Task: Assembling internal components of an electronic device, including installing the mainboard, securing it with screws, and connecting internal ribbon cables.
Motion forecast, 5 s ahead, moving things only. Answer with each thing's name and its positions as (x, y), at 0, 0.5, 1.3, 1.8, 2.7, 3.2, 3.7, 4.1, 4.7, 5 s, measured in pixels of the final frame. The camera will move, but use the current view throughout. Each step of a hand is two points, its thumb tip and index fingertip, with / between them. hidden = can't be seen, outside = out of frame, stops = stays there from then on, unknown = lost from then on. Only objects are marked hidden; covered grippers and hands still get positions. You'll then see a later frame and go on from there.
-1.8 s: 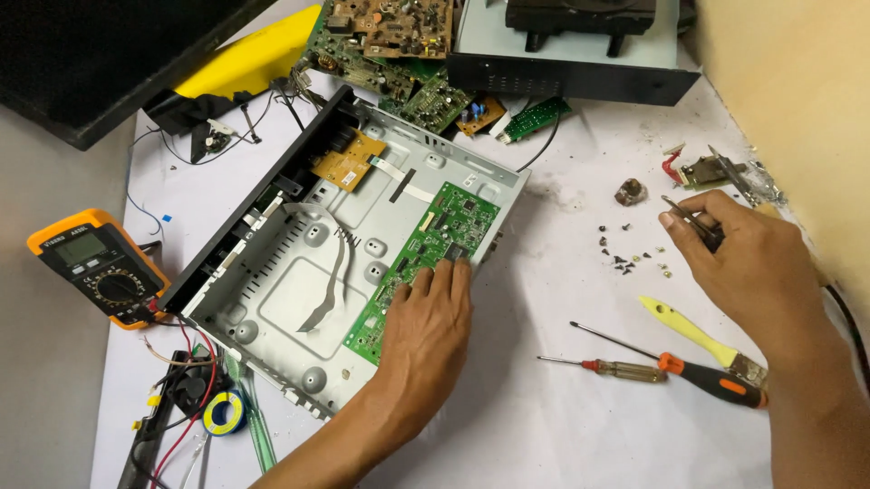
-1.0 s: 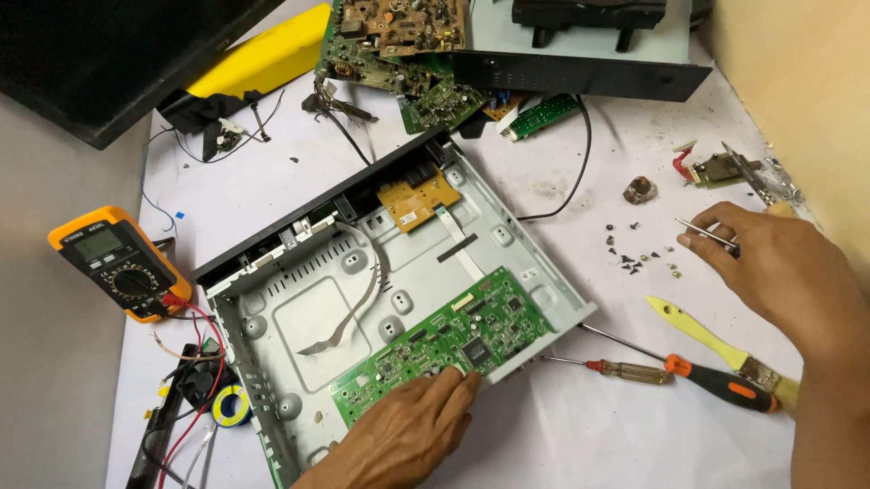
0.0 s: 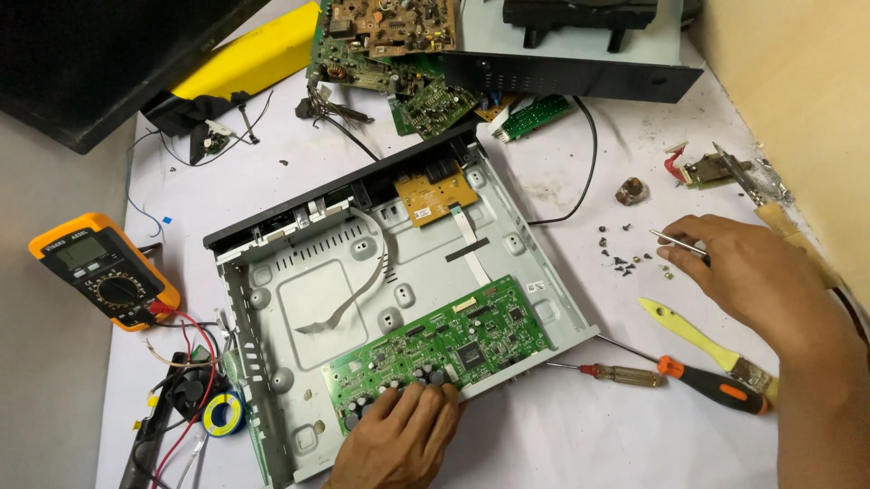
open metal device chassis: (394, 302) (399, 298) (410, 293) (403, 295) stops
small black-handled screwdriver: (692, 249) (642, 249) (658, 243) (559, 296) (546, 295) stops
green mainboard with capacitors: (438, 353) (443, 349) (456, 354) stops
left hand: (459, 411)/(450, 389) (471, 400)/(461, 387) (479, 407)/(473, 399) (468, 402)/(467, 394) (462, 404)/(468, 390) stops
right hand: (666, 251)/(673, 236) (613, 249)/(631, 242) (629, 246)/(642, 235) (548, 306)/(538, 287) (541, 304)/(558, 304) (538, 308)/(564, 303) (544, 312)/(536, 294) (544, 312)/(535, 290) (539, 312)/(544, 294) (545, 311)/(537, 292)

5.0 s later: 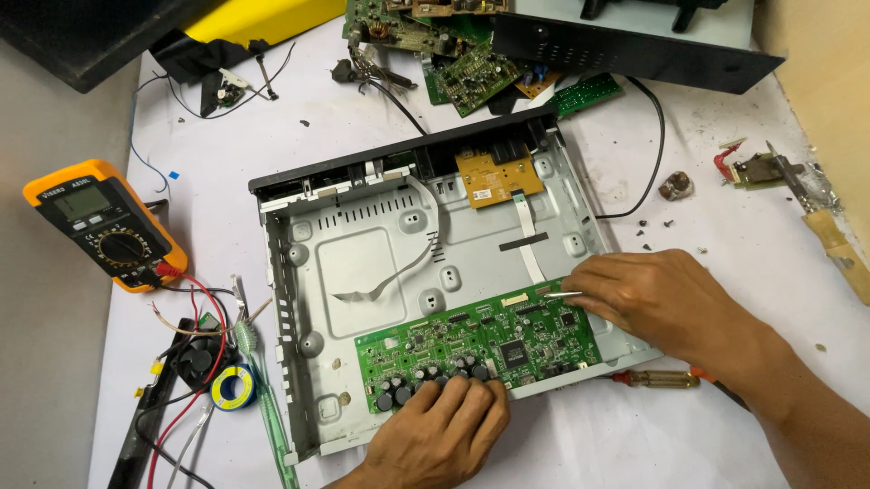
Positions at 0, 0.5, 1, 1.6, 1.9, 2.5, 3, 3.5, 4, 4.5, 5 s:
small black-handled screwdriver: (579, 293) (570, 297) (576, 294) (596, 293) (600, 288) (622, 290) (627, 286) (633, 285) (610, 291) (590, 292) (589, 289)
left hand: (489, 398)/(494, 384) (489, 398)/(494, 384) (356, 341)/(370, 328) (345, 349)/(344, 325) (304, 375)/(341, 321) (341, 346)/(332, 312) (367, 342)/(349, 343) (360, 332)/(347, 340) (361, 354)/(342, 348) (358, 342)/(354, 340) (362, 346)/(358, 335)
right hand: (576, 306)/(570, 286) (582, 301)/(567, 286) (580, 306)/(565, 288) (594, 312)/(576, 282) (599, 308)/(577, 277) (619, 305)/(592, 280) (626, 299)/(601, 274) (626, 298)/(600, 275) (605, 314)/(581, 279) (586, 309)/(579, 284) (583, 309)/(573, 285)

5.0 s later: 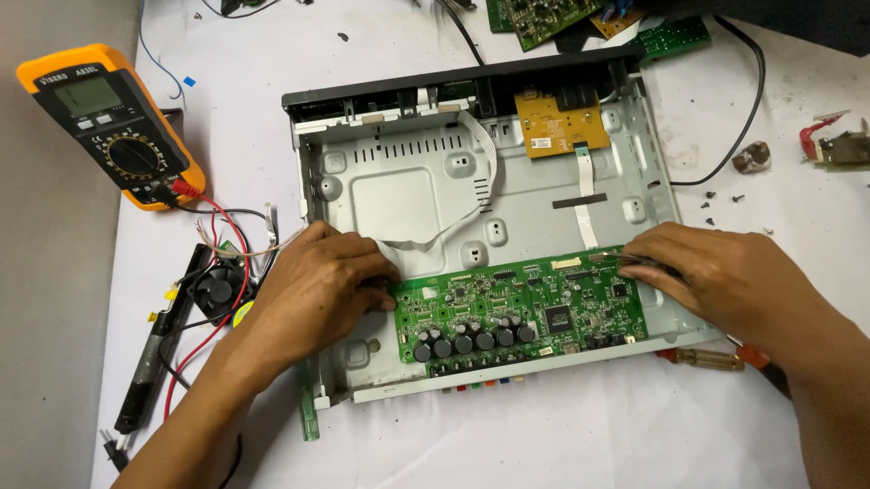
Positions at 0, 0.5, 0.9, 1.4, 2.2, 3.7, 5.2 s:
small black-handled screwdriver: (644, 262) (642, 264) (641, 265) (641, 264) (645, 262) (677, 257) (700, 239)
short white ribbon cable: (585, 200) (585, 200) (585, 200) (585, 200) (585, 200) (585, 200) (594, 235)
left hand: (394, 295)/(390, 284) (396, 289)/(393, 278) (395, 290)/(396, 282) (395, 295)/(399, 276) (397, 295)/(399, 285) (396, 289)/(410, 270) (591, 235)/(615, 236)
right hand: (633, 283)/(628, 256) (637, 280)/(631, 255) (634, 281)/(634, 255) (629, 283)/(632, 250) (627, 288)/(639, 257) (677, 275)/(672, 242) (657, 234)/(638, 227)

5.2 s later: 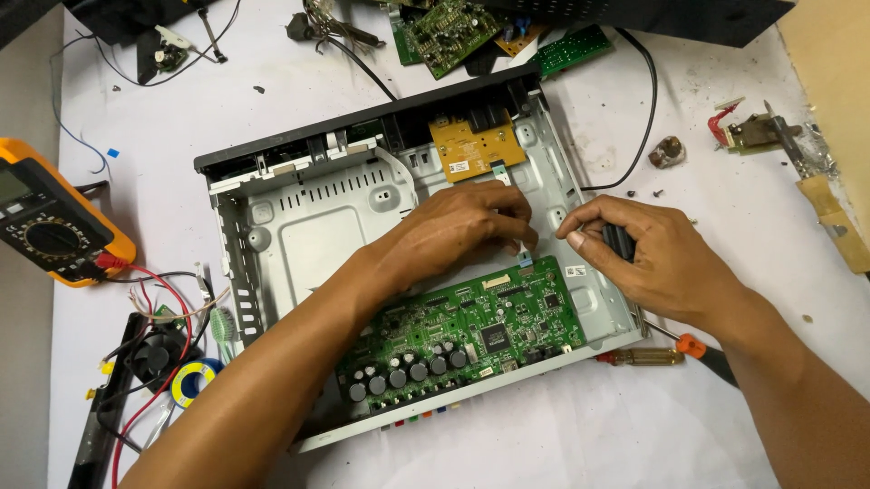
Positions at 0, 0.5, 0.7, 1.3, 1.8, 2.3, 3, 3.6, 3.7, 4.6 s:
short white ribbon cable: (522, 247) (522, 253) (522, 252) (524, 253) (523, 253) (523, 254) (510, 217) stops
left hand: (516, 248)/(538, 247) (517, 255)/(540, 252) (519, 250)/(539, 247) (516, 254)/(541, 252) (511, 252)/(539, 253) (518, 256)/(540, 256) (574, 426)/(592, 399) (546, 371)/(581, 353) (542, 368)/(573, 342) (542, 364)/(570, 342)
right hand: (574, 240)/(559, 235) (572, 241)/(560, 236) (573, 240)/(560, 236) (575, 242)/(561, 236) (574, 241)/(561, 237) (577, 241)/(561, 236) (529, 264)/(519, 247) (528, 260)/(534, 254) (529, 260)/(536, 255) (533, 249)/(544, 267)

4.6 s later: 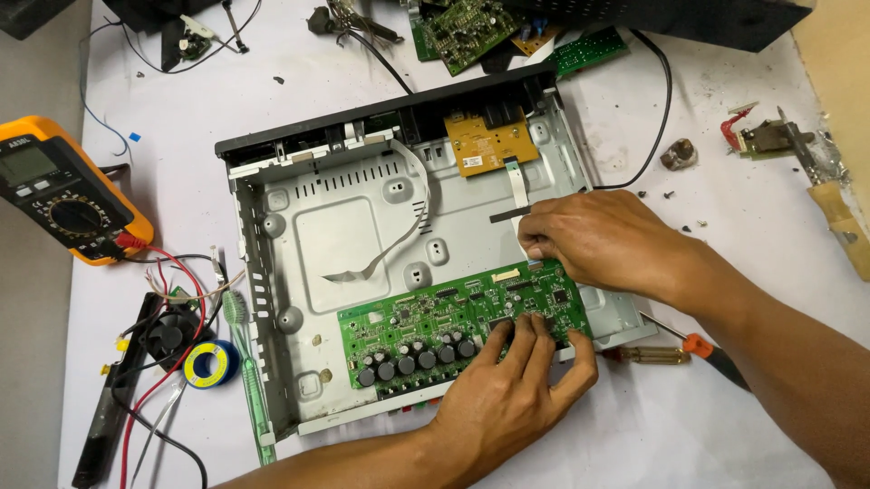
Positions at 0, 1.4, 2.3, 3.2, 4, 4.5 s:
right hand: (541, 244)/(552, 262) (544, 249)/(555, 264) (533, 257)/(538, 261) (540, 251)/(537, 254) stops

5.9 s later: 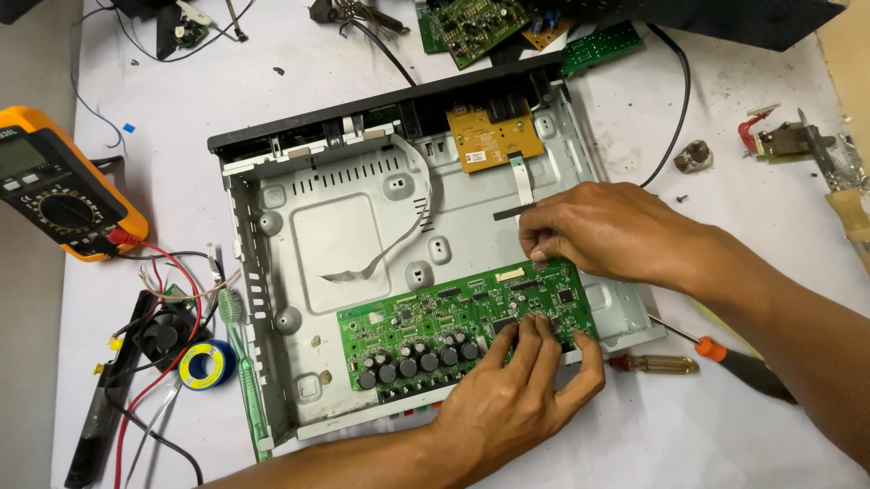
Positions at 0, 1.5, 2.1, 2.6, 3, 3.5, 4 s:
small black-handled screwdriver: hidden (637, 323) (632, 324) (631, 326) (630, 323) (682, 309) (615, 258)
left hand: (554, 357)/(583, 342) (539, 255)/(540, 250) (518, 250)/(534, 261) (522, 254)/(538, 263) (522, 251)/(540, 262) (528, 254)/(541, 248) (552, 415)/(553, 348)
right hand: (539, 258)/(539, 258) (602, 356)/(598, 332) (598, 354)/(597, 339) (599, 351)/(599, 340) (600, 352)/(599, 339) (682, 323)/(630, 280) (611, 271)/(596, 235)

